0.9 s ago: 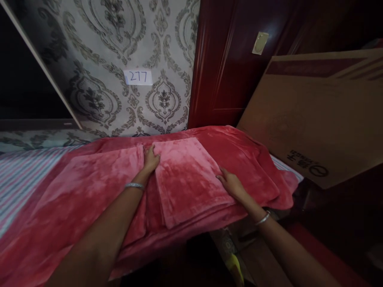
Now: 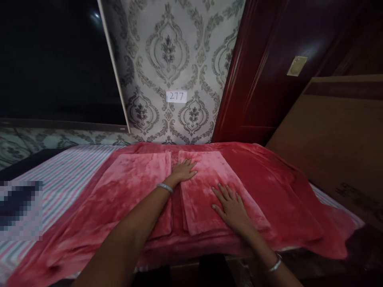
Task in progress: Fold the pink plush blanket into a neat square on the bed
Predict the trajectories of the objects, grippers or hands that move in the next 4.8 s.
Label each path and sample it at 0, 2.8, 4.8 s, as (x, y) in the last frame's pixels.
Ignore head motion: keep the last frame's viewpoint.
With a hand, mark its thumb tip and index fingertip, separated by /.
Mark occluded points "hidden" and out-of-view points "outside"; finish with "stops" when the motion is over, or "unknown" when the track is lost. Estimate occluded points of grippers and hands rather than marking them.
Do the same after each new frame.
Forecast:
folded pink plush blanket: (214, 190) (135, 199) (192, 181)
folded pink plush blanket: (123, 198) hidden (187, 222)
right hand: (213, 203)/(212, 188) (134, 181)/(134, 178) (229, 180)/(221, 183)

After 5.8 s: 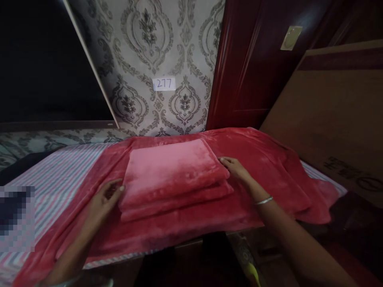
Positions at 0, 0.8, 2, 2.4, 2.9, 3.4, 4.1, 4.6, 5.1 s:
left hand: (127, 187)/(124, 181) (131, 205)/(137, 191) (207, 180)/(215, 168) (213, 192)/(221, 180) (161, 186)/(157, 171) (161, 193)/(160, 177) (157, 149)/(151, 142) (151, 156)/(146, 152) (145, 156)/(141, 154)
right hand: (216, 159)/(216, 164) (218, 171)/(216, 166) (224, 179)/(219, 169) (235, 174)/(227, 169) (206, 176)/(209, 162) (213, 182)/(214, 169) (185, 140)/(188, 136) (191, 148)/(193, 145) (191, 148)/(194, 144)

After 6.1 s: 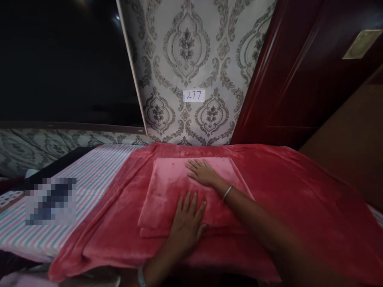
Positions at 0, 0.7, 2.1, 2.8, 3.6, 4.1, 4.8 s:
left hand: (203, 221)/(206, 201) (203, 223)/(207, 202) (182, 235)/(185, 208) (165, 229)/(167, 207) (165, 217)/(170, 201) (222, 179)/(226, 168) (225, 169)/(227, 160)
right hand: (187, 175)/(185, 165) (189, 166)/(188, 159) (163, 170)/(163, 161) (151, 177)/(150, 171) (198, 207)/(192, 189) (202, 212)/(196, 192) (215, 206)/(211, 185)

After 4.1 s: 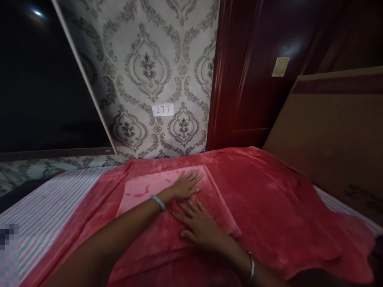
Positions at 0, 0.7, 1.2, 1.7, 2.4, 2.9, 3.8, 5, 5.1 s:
left hand: (199, 190)/(202, 178) (202, 179)/(204, 169) (198, 184)/(202, 175) (182, 193)/(188, 183) (177, 184)/(178, 174) (154, 208)/(160, 194) (156, 190)/(155, 179) (203, 172)/(201, 166) (204, 172)/(202, 166)
right hand: (179, 233)/(172, 211) (194, 222)/(188, 199) (190, 216)/(184, 202) (173, 235)/(163, 219) (175, 231)/(165, 219) (148, 254)/(139, 235) (153, 244)/(144, 228) (202, 225)/(195, 206) (202, 224)/(196, 206)

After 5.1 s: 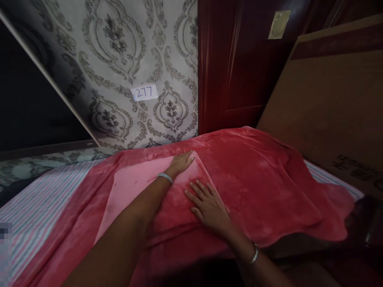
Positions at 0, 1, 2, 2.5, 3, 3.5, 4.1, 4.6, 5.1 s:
left hand: (194, 157)/(192, 151) (167, 215)/(168, 195) (100, 253)/(104, 230) (102, 247)/(108, 225) (93, 249)/(102, 231) (97, 250)/(103, 227) (94, 255)/(115, 232) (86, 253)/(99, 232) (142, 227)/(138, 206)
right hand: (191, 207)/(184, 191) (183, 202)/(179, 186) (219, 210)/(217, 190) (222, 197)/(220, 186) (210, 202)/(206, 190) (130, 200)/(126, 185) (122, 189)/(122, 178) (125, 198)/(125, 184) (152, 217)/(148, 199)

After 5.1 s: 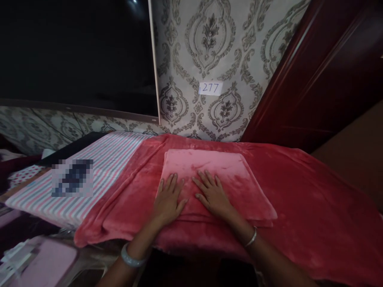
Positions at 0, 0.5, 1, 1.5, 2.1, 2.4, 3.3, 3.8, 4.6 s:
left hand: (184, 199)/(184, 181) (183, 197)/(183, 180) (183, 197)/(183, 180) (188, 156)/(187, 149) (185, 154)/(182, 150) (178, 153)/(173, 151) (173, 149)/(171, 152) (171, 152)/(169, 159) (172, 150)/(170, 151)
right hand: (195, 194)/(192, 179) (204, 190)/(201, 175) (232, 192)/(230, 178) (228, 156)/(227, 149) (225, 158)/(226, 153) (230, 157)/(233, 153) (236, 156)/(237, 152) (235, 157)/(236, 156) (237, 157)/(237, 153)

